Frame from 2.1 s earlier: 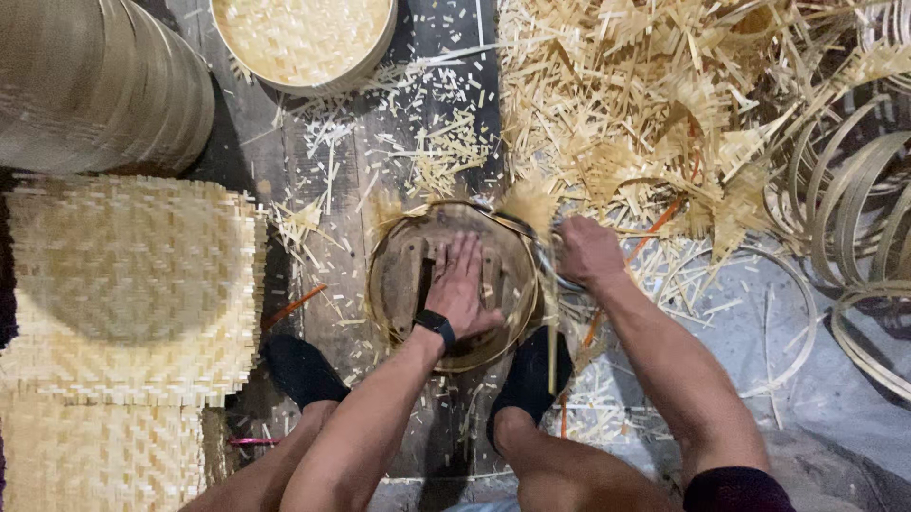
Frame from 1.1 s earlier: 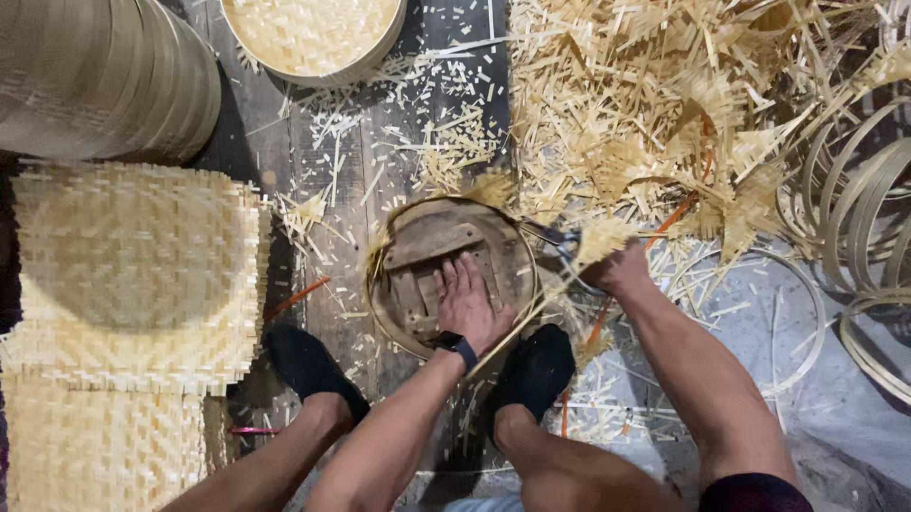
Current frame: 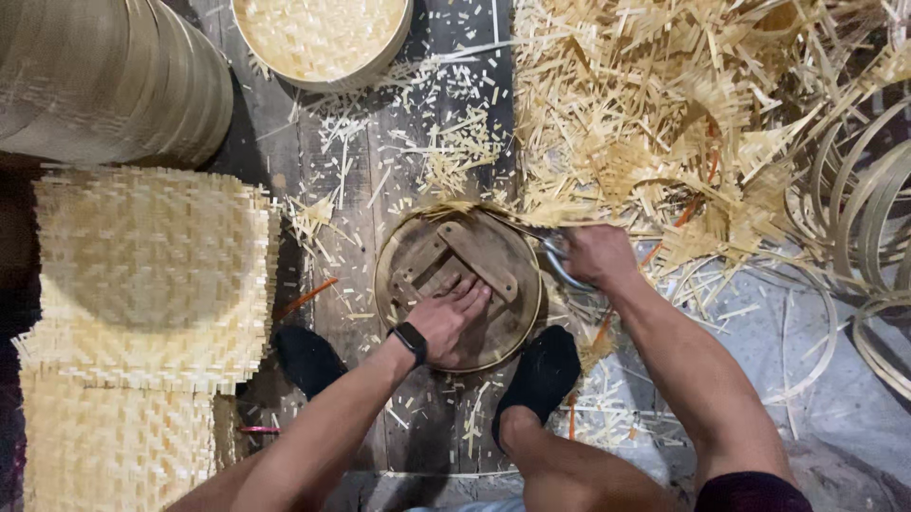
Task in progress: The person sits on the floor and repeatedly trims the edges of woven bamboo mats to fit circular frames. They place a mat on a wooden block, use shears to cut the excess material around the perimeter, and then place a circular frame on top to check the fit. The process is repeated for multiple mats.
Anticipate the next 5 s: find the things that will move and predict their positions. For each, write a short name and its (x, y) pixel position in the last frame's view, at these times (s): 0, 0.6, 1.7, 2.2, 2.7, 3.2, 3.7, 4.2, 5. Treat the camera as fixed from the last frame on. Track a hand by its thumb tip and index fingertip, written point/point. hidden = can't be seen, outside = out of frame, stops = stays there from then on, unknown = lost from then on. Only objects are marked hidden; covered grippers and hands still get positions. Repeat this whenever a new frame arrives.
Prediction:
metal shears: (552, 250) (564, 247) (568, 253) (632, 222) stops
round wooden mold block: (458, 289) (454, 284) (457, 293) (475, 299) (472, 301) (458, 298) (458, 291) (453, 261) (440, 245)
round woven bamboo tray: (458, 289) (453, 285) (456, 295) (476, 298) (474, 299) (457, 298) (454, 292) (448, 264) (419, 270)
left hand: (451, 356)/(482, 289) (510, 299)/(469, 234) (479, 353)/(504, 289) (498, 222)/(496, 216) (498, 215)/(487, 217) (399, 246)/(380, 253) (378, 297)/(382, 312) (423, 331)/(424, 337) (410, 320)/(386, 285)
right hand: (564, 247)/(582, 252) (572, 256)/(591, 245) (562, 249)/(574, 237) (573, 278)/(575, 275) (541, 280)/(545, 280) (535, 295)/(542, 283) (533, 301)/(534, 295) (532, 297)/(531, 298) (445, 293)/(454, 253)

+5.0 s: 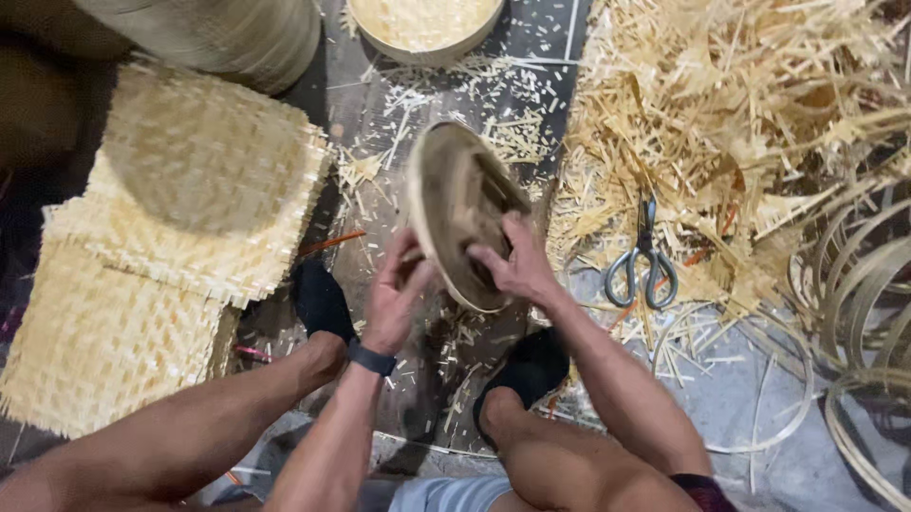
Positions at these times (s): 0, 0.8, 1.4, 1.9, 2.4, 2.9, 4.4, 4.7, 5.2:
round wooden mold block: (473, 213) (528, 262) (491, 239) (461, 220) (461, 220) (461, 220) (461, 220) (461, 220) hidden
round woven bamboo tray: (455, 218) (407, 152) (458, 190) (490, 77) outside outside stops
square woven bamboo mat: (202, 182) (202, 182) (202, 182) (202, 182) (202, 182) (202, 182) (135, 114) (273, 123) (473, 226)
left hand: (431, 267)/(415, 234) (300, 107)/(308, 120) (500, 231)/(496, 205) (438, 167)/(457, 157) (415, 48)/(430, 40) (387, 100)/(375, 52) (23, 141)/(40, 146) (247, 280)/(258, 260) (380, 222)/(371, 217)
right hand: (468, 251)/(483, 223) (577, 275)/(553, 258) (537, 308)/(529, 303) (528, 316)/(525, 317) (522, 345)/(518, 336) (521, 326)/(518, 323) (512, 316)/(513, 315) (541, 287)/(528, 288) (548, 273)/(555, 273)

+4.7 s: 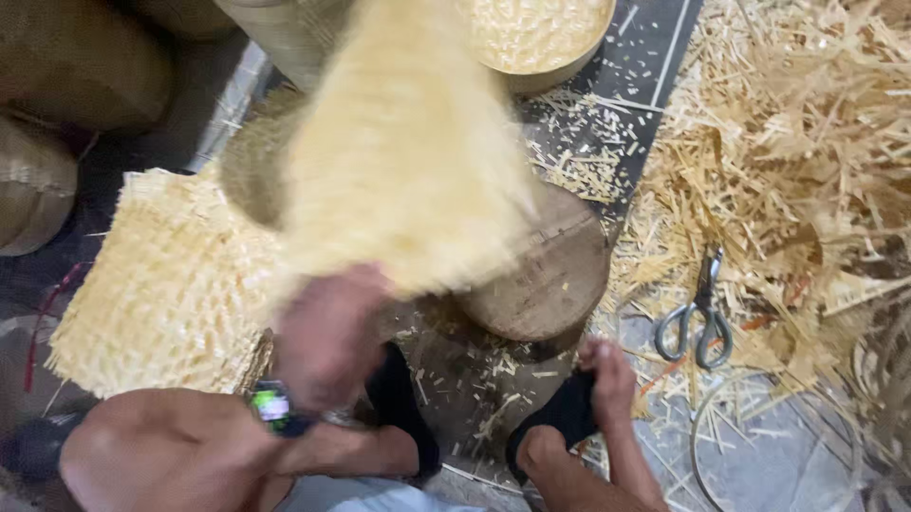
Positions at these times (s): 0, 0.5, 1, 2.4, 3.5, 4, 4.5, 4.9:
square woven bamboo mat: (406, 156) (539, 269) (541, 271) (527, 274) (544, 265) stops
thin bamboo hoop: (776, 448) (776, 448) (776, 448) (776, 448) (708, 258) (618, 296) (564, 227) (544, 265)
left hand: (363, 310)/(380, 293) (454, 252)/(444, 245) (455, 265)/(445, 259) (456, 258)/(436, 258) (557, 207)/(577, 238) (491, 203)/(486, 239) (454, 205)/(449, 210) (458, 250)/(452, 243)
right hand: (605, 346)/(588, 343) (610, 331)/(616, 332) (548, 320)/(568, 282) (696, 400)/(723, 400) outside (773, 348)/(761, 301) (664, 297)/(676, 280) (625, 297)/(635, 290)

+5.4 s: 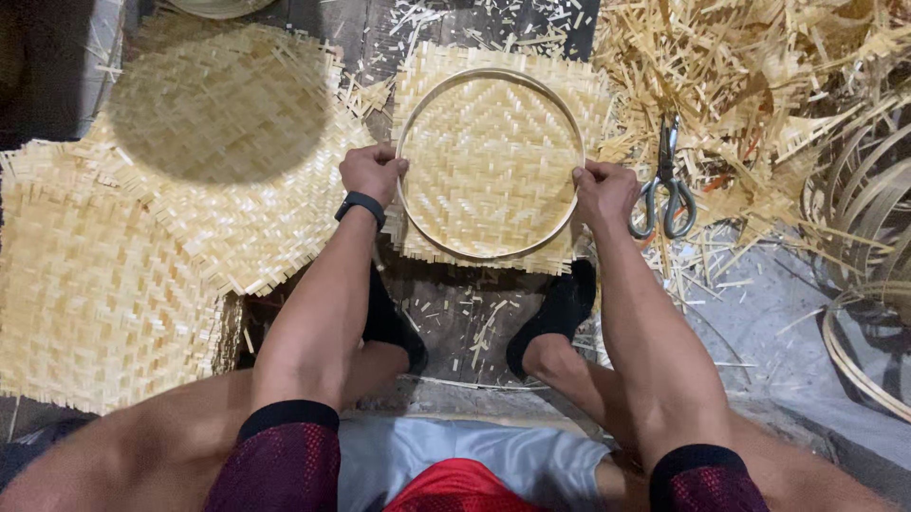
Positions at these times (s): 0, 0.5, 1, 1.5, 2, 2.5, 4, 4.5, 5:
square woven bamboo mat: (498, 156) (498, 156) (498, 156) (517, 151) (501, 163) (492, 174) (488, 174) (499, 181) (492, 181)
thin bamboo hoop: (491, 164) (491, 169) (490, 170) (512, 173) (499, 178) (489, 185) (495, 179) (500, 183) (491, 181)
left hand: (404, 163)/(397, 156) (402, 166)/(394, 162) (404, 159)/(390, 155) (505, 72)/(503, 76) (498, 60)/(494, 72) (493, 77)/(470, 91) (406, 113)/(407, 136) (406, 121)/(410, 140) (408, 128)/(403, 146)
right hand: (579, 171)/(587, 166) (582, 174)/(590, 170) (576, 172)/(589, 162) (453, 257)/(457, 210) (527, 69)/(524, 69) (560, 98)/(563, 124) (421, 83)/(467, 98) (443, 118)/(469, 79) (444, 264)/(439, 225)

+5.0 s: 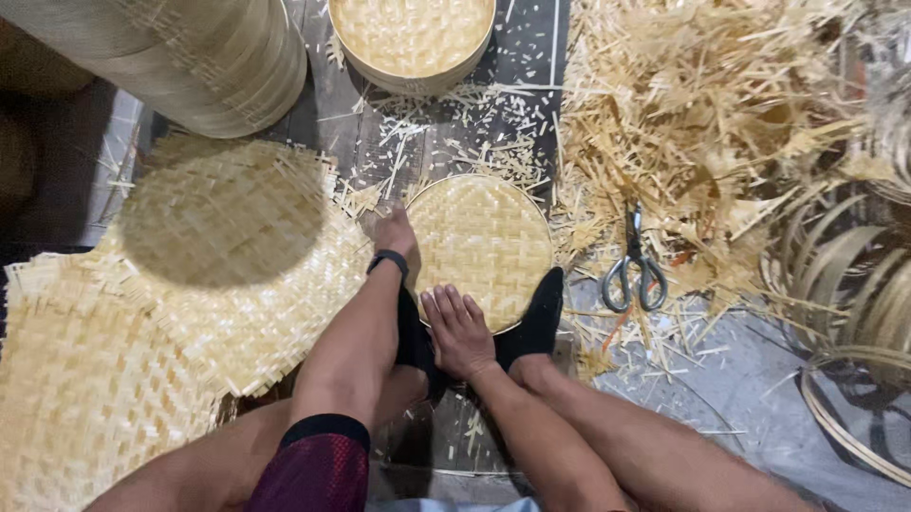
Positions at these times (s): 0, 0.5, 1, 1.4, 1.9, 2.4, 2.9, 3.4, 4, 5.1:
metal shears: (633, 262) (633, 262) (633, 262) (633, 262) (633, 262) (633, 262) (672, 221) (644, 260) (612, 267) (617, 241)
round wooden mold block: hidden hidden hidden hidden (524, 235) (538, 232) (529, 236) (530, 229) (529, 227) (542, 228)
square woven bamboo mat: (477, 253) (481, 228) (477, 248) (513, 220) (525, 237) (540, 234) (531, 235) (533, 228) (533, 225) (545, 229)
thin bamboo hoop: (477, 253) (481, 229) (477, 249) (511, 231) (525, 236) (540, 233) (531, 235) (533, 228) (533, 226) (545, 228)
left hand: (399, 209)/(395, 224) (376, 231)/(370, 235) (387, 219)/(400, 235) (388, 191)/(409, 200) (489, 218)/(448, 201) (516, 243)/(480, 193) (564, 233)/(522, 188) (574, 263)/(572, 195) (569, 261)/(569, 201) (555, 283)/(585, 230)
right hand: (434, 335)/(428, 299) (656, 241)/(671, 235) (556, 240)/(550, 248) (657, 225)/(629, 217) (584, 220)/(610, 196) (568, 228)/(587, 179) (654, 249)/(686, 237) (639, 296)/(642, 295) (626, 285)/(630, 271) (625, 247)/(647, 238)

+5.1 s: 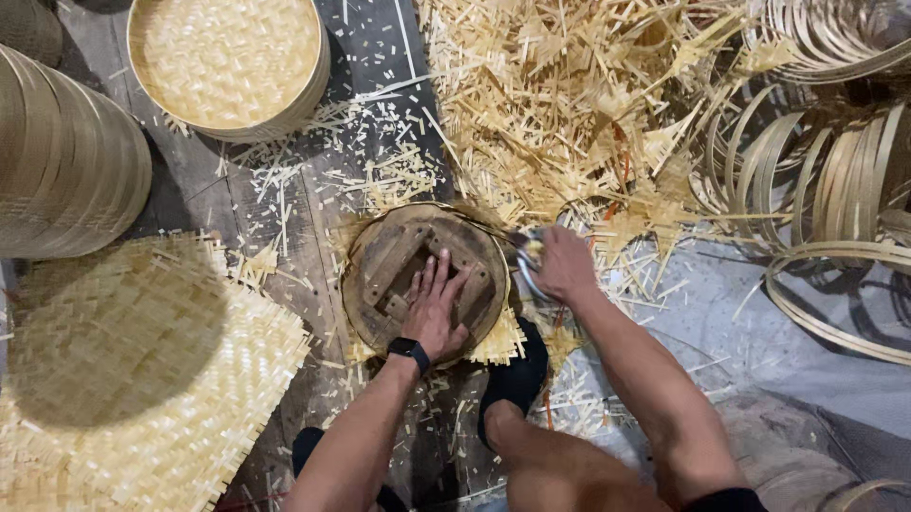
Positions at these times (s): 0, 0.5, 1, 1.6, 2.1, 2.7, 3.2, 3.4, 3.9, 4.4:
metal shears: (521, 250) (498, 238) (505, 246) (516, 255) (518, 256) (485, 249) (469, 245) (499, 260) (513, 264) (506, 262)
round wooden mold block: (426, 282) (423, 284) (423, 291) (420, 295) (420, 301) (411, 302) (408, 308) stops
square woven bamboo mat: (426, 284) (423, 287) (423, 291) (420, 295) (420, 301) (411, 302) (408, 308) stops
thin bamboo hoop: (426, 283) (423, 286) (423, 291) (420, 295) (420, 301) (411, 302) (408, 308) stops
left hand: (460, 330)/(468, 269) (445, 340)/(464, 293) (482, 317)/(443, 270) (457, 346)/(450, 291) (434, 361)/(449, 312) (469, 310)/(423, 256) (453, 342)/(435, 275) (438, 361)/(444, 292) (441, 353)/(429, 295) (457, 337)/(417, 287)
right hand: (524, 260)/(544, 241) (512, 249)/(528, 222) (518, 260)/(531, 237) (532, 267)/(548, 257) (534, 268)/(547, 255) (494, 261)/(510, 233) (487, 260)/(498, 236) (512, 268)/(526, 258) (521, 269)/(528, 260) (508, 270)/(530, 271)

